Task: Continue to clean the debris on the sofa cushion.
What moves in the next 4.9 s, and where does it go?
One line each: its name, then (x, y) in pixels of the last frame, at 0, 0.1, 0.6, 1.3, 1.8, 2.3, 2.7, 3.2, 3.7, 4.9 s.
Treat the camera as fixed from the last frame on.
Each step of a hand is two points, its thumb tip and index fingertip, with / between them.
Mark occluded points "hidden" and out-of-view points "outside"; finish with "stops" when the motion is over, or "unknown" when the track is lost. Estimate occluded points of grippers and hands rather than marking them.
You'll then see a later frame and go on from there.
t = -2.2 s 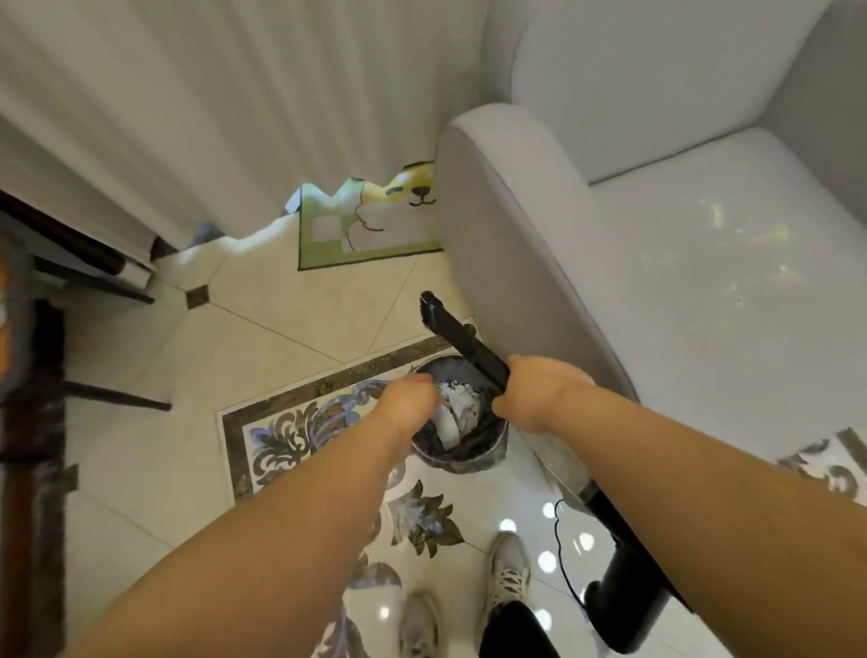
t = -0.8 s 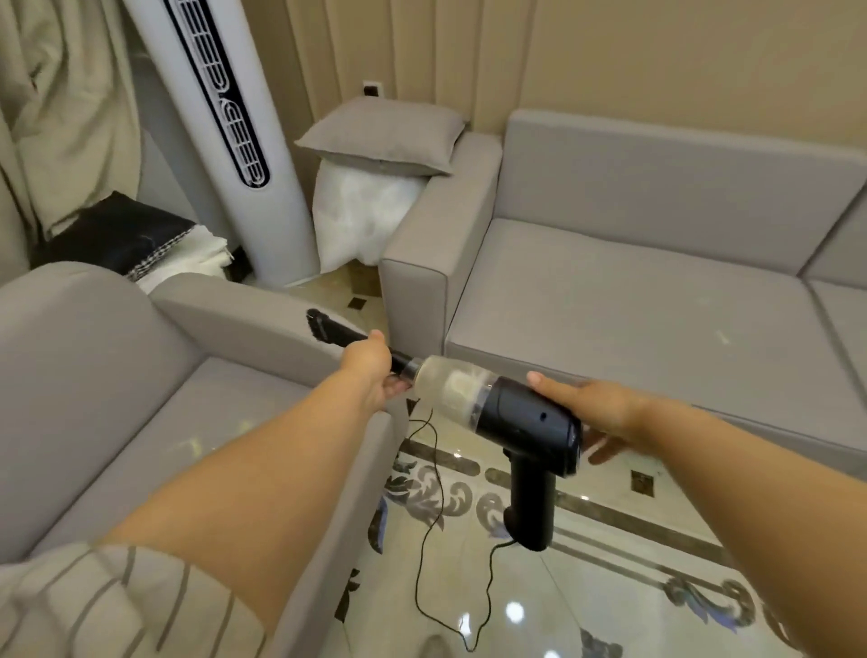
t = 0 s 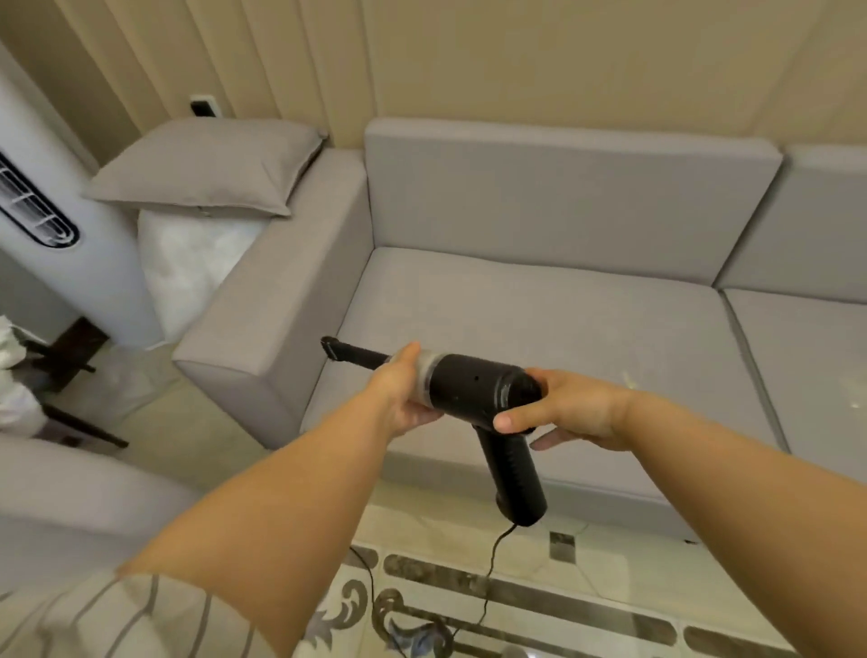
black handheld vacuum cleaner: (458, 385) (492, 358) (596, 286) (618, 278) (595, 278) (621, 287) (632, 272) (673, 316) (681, 307) (645, 315)
left hand: (425, 344)/(431, 363) (453, 320)/(463, 343) (565, 269)/(582, 278) (602, 273)/(597, 282) (582, 271)/(572, 280) (603, 279)/(600, 292) (620, 271)/(608, 283) (662, 312)/(643, 323) (674, 308)/(647, 311) (627, 312)/(616, 325)
right hand: (491, 435)/(488, 394) (536, 419)/(515, 379) (606, 331)/(606, 320) (632, 309)/(628, 299) (608, 308)/(601, 302) (633, 319)/(627, 314) (638, 302)/(638, 296) (691, 349)/(683, 341) (701, 341)/(693, 333) (667, 345)/(665, 336)

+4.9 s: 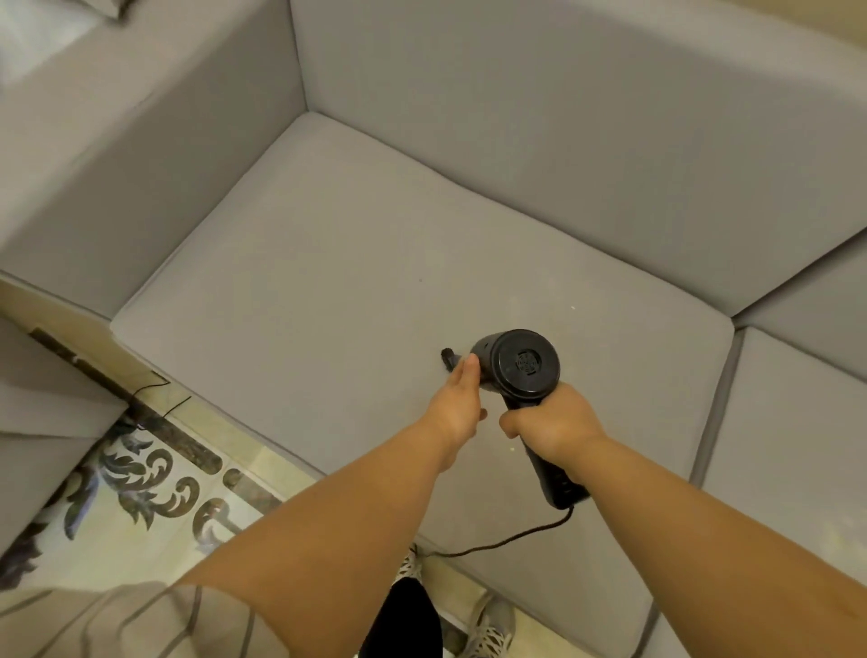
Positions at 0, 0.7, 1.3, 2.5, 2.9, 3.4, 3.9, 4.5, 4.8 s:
black handheld vacuum cleaner: (508, 362) (492, 368) (450, 352) (540, 333) (607, 298) (620, 310) (610, 292) (669, 261) (673, 293)
left hand: (474, 351)/(475, 355) (460, 357)/(460, 356) (417, 347)/(409, 341) (515, 316)/(510, 323) (587, 291)/(561, 289) (595, 300)/(572, 307) (589, 278)/(570, 283) (655, 251)/(633, 249) (655, 276)/(633, 281)
right hand: (506, 427)/(512, 410) (489, 430)/(494, 412) (450, 422)/(454, 401) (531, 393)/(540, 380) (594, 363)/(599, 351) (618, 369)/(620, 360) (601, 346)/(608, 334) (643, 312)/(650, 305) (658, 346)/(662, 339)

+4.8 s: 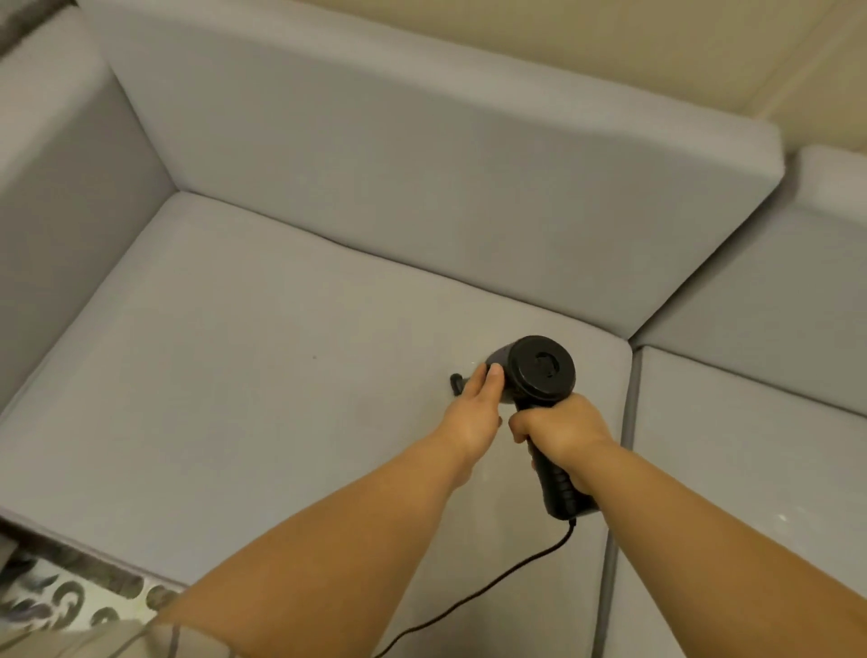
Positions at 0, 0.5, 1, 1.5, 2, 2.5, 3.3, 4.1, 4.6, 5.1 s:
black handheld vacuum cleaner: (523, 372) (512, 342) (555, 361) (552, 409) (537, 421) (552, 446) (531, 541) (500, 550) (472, 527) (517, 587)
left hand: (499, 361)/(492, 356) (488, 327)/(479, 325) (531, 353)/(519, 337) (531, 408)/(509, 389) (512, 412)/(495, 399) (529, 447)/(504, 424) (509, 542)/(489, 510) (471, 550)/(463, 519) (447, 530)/(434, 498) (489, 600)/(470, 550)
right hand: (513, 434)/(519, 423) (498, 399)/(505, 385) (542, 427)/(549, 416) (546, 481)/(548, 465) (527, 490)/(533, 475) (546, 522)/(549, 500) (530, 627)/(533, 598) (498, 638)/(503, 609) (470, 607)/(474, 583) outside/(518, 652)

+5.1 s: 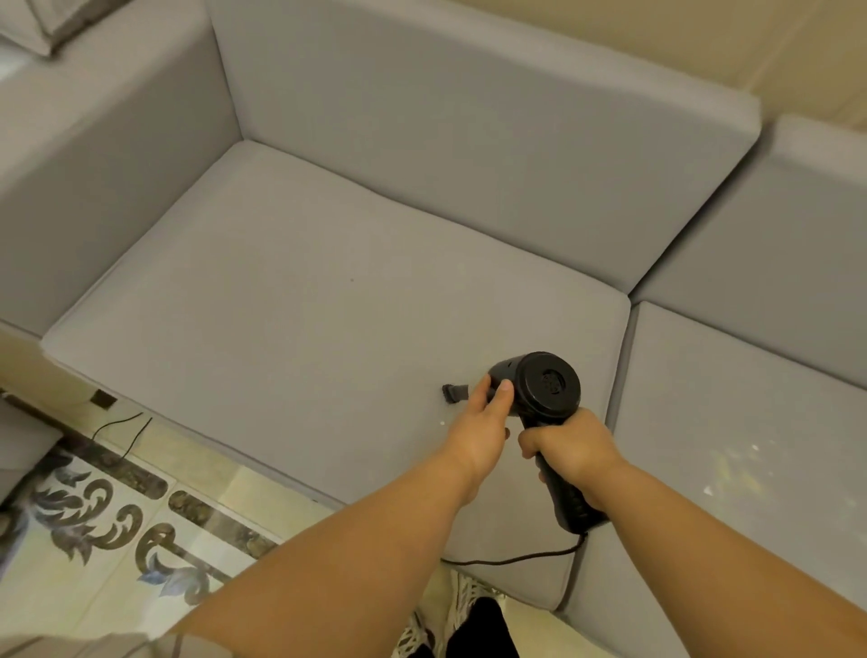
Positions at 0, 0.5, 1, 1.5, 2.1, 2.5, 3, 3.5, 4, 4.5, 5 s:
black handheld vacuum cleaner: (528, 385) (522, 427) (562, 471) (541, 477) (611, 518) (602, 552) (610, 501) (598, 447) (560, 404) (577, 428) (511, 371)
left hand: (508, 379)/(492, 370) (506, 416)/(491, 408) (550, 469)/(524, 452) (529, 472)/(506, 456) (607, 519)/(566, 494) (592, 545)/(563, 522) (605, 495)/(568, 477) (589, 443)/(559, 428) (543, 390)/(532, 391) (563, 414)/(540, 411) (492, 355)/(482, 358)
right hand: (522, 454)/(525, 440) (518, 497)/(521, 480) (561, 545)/(564, 529) (540, 543)/(542, 528) (609, 596)/(609, 580) (602, 621)/(606, 606) (596, 567)/(601, 544) (592, 513)/(595, 497) (557, 467)/(558, 453) (575, 495)/(577, 480) (509, 426)/(514, 414)

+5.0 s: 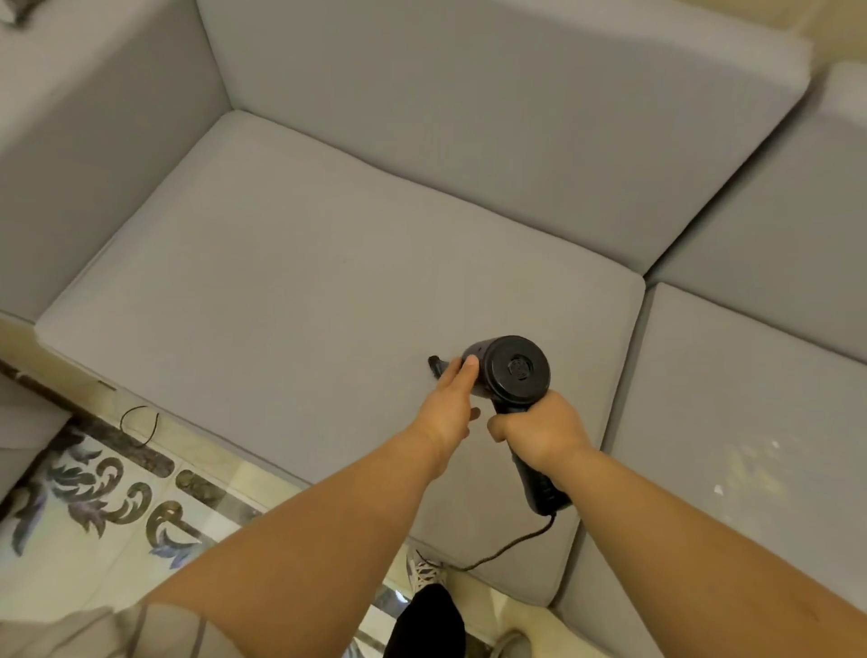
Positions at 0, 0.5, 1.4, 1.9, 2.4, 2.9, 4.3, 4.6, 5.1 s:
black handheld vacuum cleaner: (499, 369) (586, 306) (591, 380) (609, 373) (589, 388) (569, 357) (614, 462) (569, 433) (661, 427)
left hand: (476, 353)/(469, 352) (575, 309)/(547, 297) (576, 361)/(553, 358) (593, 359)/(568, 348) (567, 367)/(553, 370) (553, 333)/(540, 340) (591, 453)/(574, 443) (548, 429)/(525, 413) (645, 418)/(614, 402)
right hand: (494, 430)/(500, 416) (564, 369)/(571, 362) (575, 441)/(581, 431) (590, 440)/(595, 431) (576, 453)/(582, 443) (555, 418)/(562, 407) (615, 534)/(618, 519) (569, 505)/(572, 488) (651, 504)/(654, 488)

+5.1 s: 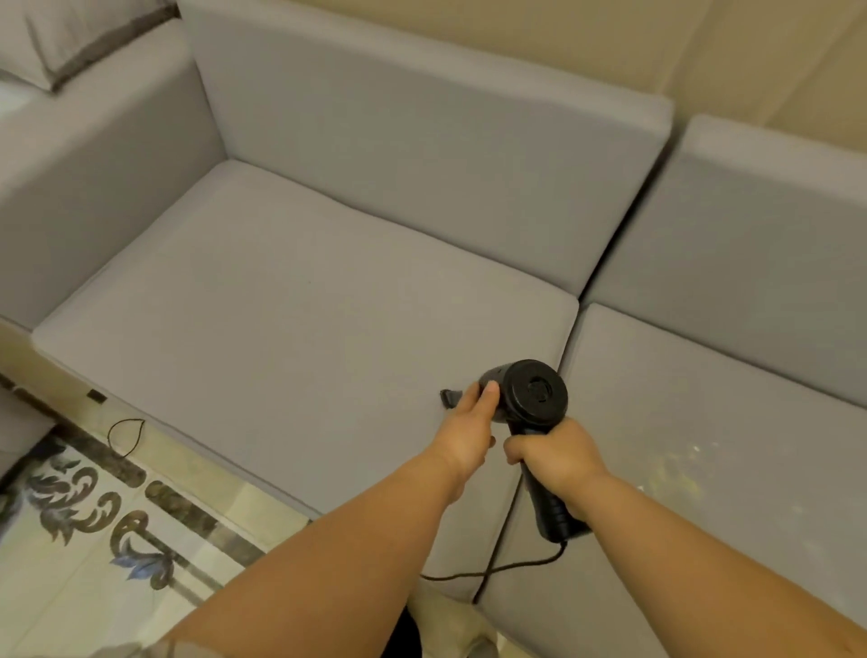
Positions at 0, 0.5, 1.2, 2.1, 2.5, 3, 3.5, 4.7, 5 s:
black handheld vacuum cleaner: (516, 392) (505, 349) (458, 313) (501, 316) (533, 316) (571, 326) (537, 361) (495, 337) (511, 292)
left hand: (493, 380)/(487, 376) (487, 329)/(483, 335) (440, 298)/(438, 304) (484, 295)/(476, 303) (516, 295)/(508, 300) (549, 308)/(537, 310) (518, 339)/(505, 342) (472, 320)/(463, 326) (485, 285)/(479, 292)
right hand: (506, 457)/(513, 446) (486, 399)/(493, 391) (440, 358)/(447, 350) (480, 361)/(489, 362) (510, 358)/(517, 353) (546, 372)/(553, 369) (520, 410)/(526, 406) (479, 379)/(485, 377) (494, 336)/(501, 332)

